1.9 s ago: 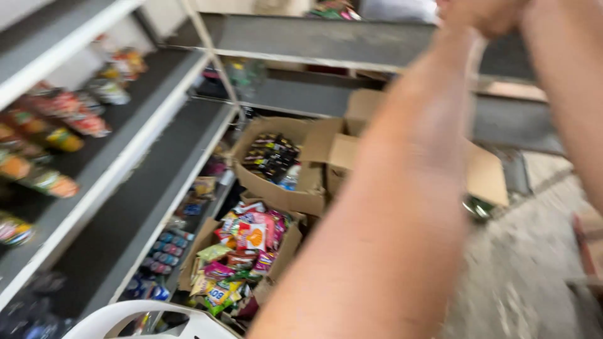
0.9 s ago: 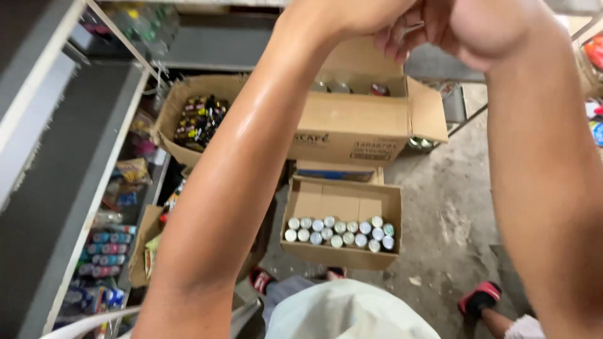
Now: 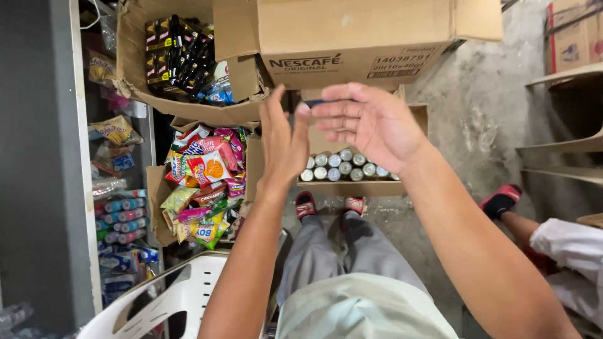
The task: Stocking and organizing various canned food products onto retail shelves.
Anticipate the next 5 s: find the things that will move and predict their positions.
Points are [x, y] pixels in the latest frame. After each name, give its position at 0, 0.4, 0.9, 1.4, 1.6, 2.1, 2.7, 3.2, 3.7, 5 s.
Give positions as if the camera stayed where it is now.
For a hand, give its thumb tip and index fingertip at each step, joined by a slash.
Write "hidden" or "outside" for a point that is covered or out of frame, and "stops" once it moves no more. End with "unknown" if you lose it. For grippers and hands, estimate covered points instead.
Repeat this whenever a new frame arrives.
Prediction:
yellow Wow Ulam Menudo can: hidden hidden hidden hidden [315, 151] [250, 220] outside outside outside outside
yellow Wow Ulam Lechon Paksiw can: hidden hidden hidden [328, 147] [338, 139] [306, 192] [178, 326] outside outside outside
left hand: [292, 105]/[273, 82] [304, 168]/[300, 161] [317, 166]/[317, 153] [313, 163]/[315, 152] [317, 161]/[312, 145] [224, 227]/[246, 179] outside outside outside outside
right hand: [362, 84]/[327, 91] [330, 142]/[329, 138] [335, 162]/[321, 152] [330, 155]/[331, 139] [344, 141]/[342, 128] [332, 173]/[293, 182] [175, 307]/[154, 316] outside outside outside

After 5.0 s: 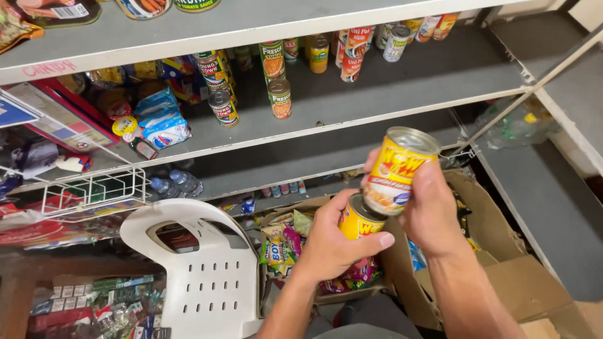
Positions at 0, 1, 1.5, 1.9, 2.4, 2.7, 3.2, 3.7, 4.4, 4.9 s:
yellow Wow Ulam Menudo can: [359, 221] [419, 237] [473, 173] [488, 140] [461, 84] [446, 78] [436, 78] [438, 75] [424, 43] [421, 41]
yellow Wow Ulam Lechon Paksiw can: [398, 171] [429, 176] [475, 121] [483, 95] [467, 42] [457, 41] [449, 47] [452, 46] [447, 13] [432, 20]
left hand: [387, 237]/[378, 204] [389, 190]/[437, 198] [485, 135]/[484, 130] [505, 96]/[488, 97] [445, 44]/[475, 48] [435, 41]/[449, 51] [433, 41]/[442, 44] [438, 70]/[435, 64] [430, 54]/[419, 41] [423, 54]/[417, 34]
right hand: [433, 164]/[390, 146] [458, 204]/[420, 176] [491, 139]/[466, 130] [504, 105]/[478, 102] [487, 56]/[474, 44] [475, 42]/[463, 43] [458, 58]/[452, 49] [452, 71]/[453, 54] [440, 17]/outside [427, 19]/[431, 13]

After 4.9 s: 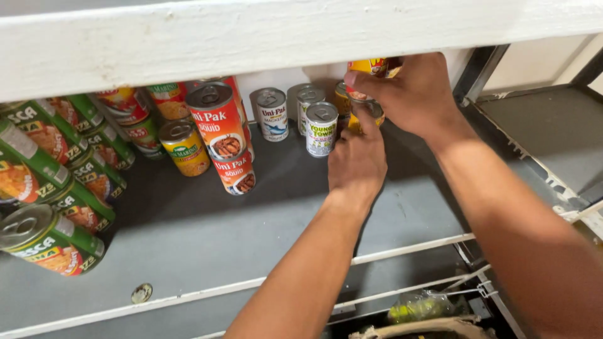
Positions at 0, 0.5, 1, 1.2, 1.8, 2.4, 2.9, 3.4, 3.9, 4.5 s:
yellow Wow Ulam Menudo can: [367, 116] [363, 100] [355, 98] [357, 94] [357, 97] [356, 104] [358, 98] [356, 100] [348, 117] [348, 117]
yellow Wow Ulam Lechon Paksiw can: [366, 76] [352, 42] [354, 37] [348, 34] [351, 43] [352, 51] stops
red and yellow Lucky 7 can: [439, 93] [439, 93] [439, 93] [439, 93] [439, 93] [439, 93] [439, 93] [439, 93] [408, 86] [403, 92]
left hand: [370, 141]/[349, 105] [370, 121]/[374, 85] [370, 112]/[366, 87] [377, 105]/[370, 77] [367, 119]/[368, 84] [367, 122]/[366, 88] [372, 161]/[346, 125] [375, 154]/[356, 140] [408, 167]/[393, 160] [407, 166]/[389, 159]
right hand: [351, 75]/[359, 63] [336, 45]/[362, 17] [337, 26]/[362, 5] [334, 31]/[359, 11] [340, 40]/[367, 16] [370, 22]/[377, 20] [393, 103]/[390, 79] [370, 122]/[372, 118] [394, 83]/[409, 52] [376, 100]/[391, 73]

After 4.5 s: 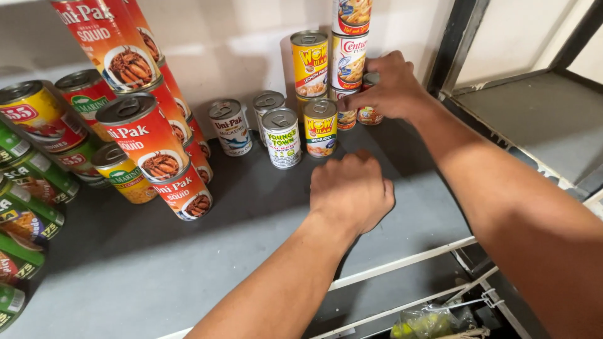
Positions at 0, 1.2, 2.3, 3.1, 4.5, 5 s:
white Young's Town can: [282, 138] [282, 138] [279, 149] [252, 144] stops
left hand: [382, 182]/[362, 176] [381, 185]/[361, 178] [289, 171]/[255, 158] [257, 201]/[214, 164] unknown
right hand: [342, 113]/[354, 82] [388, 114]/[399, 63] [266, 121]/[269, 114] [237, 120]/[253, 129] unknown

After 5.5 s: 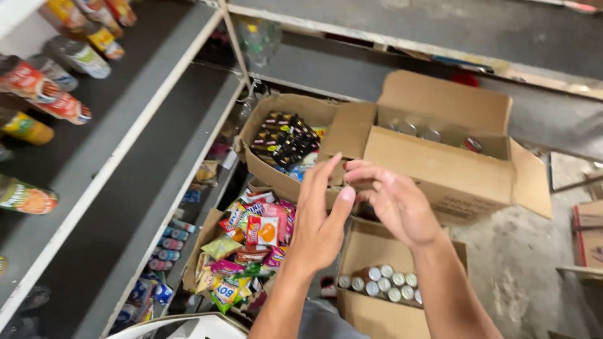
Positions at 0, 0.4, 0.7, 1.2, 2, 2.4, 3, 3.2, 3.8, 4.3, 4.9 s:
orange Uni-Pak Squid can: hidden hidden hidden hidden hidden hidden [386, 288] [386, 288] [380, 273] [389, 278] outside
yellow Wow Ulam can with brown band: hidden hidden hidden hidden hidden [397, 276] [397, 276] [392, 276] [390, 269] [414, 282] outside
left hand: [348, 191]/[337, 161] [409, 195]/[403, 159] [432, 209]/[433, 185] [518, 276]/[523, 247] [407, 274]/[407, 273] [379, 283]/[374, 278] [376, 292]/[379, 270] [375, 288]/[378, 269] [381, 279]/[377, 263] [373, 262]/[391, 259] outside/[412, 330]
right hand: [390, 178]/[357, 180] [424, 191]/[389, 179] [448, 211]/[412, 200] [554, 266]/[507, 255] [477, 276]/[461, 277] [427, 270]/[420, 267] [397, 285]/[389, 268] [390, 287]/[383, 268] [384, 269]/[384, 257] [418, 261]/[397, 261] [488, 321]/[438, 319]

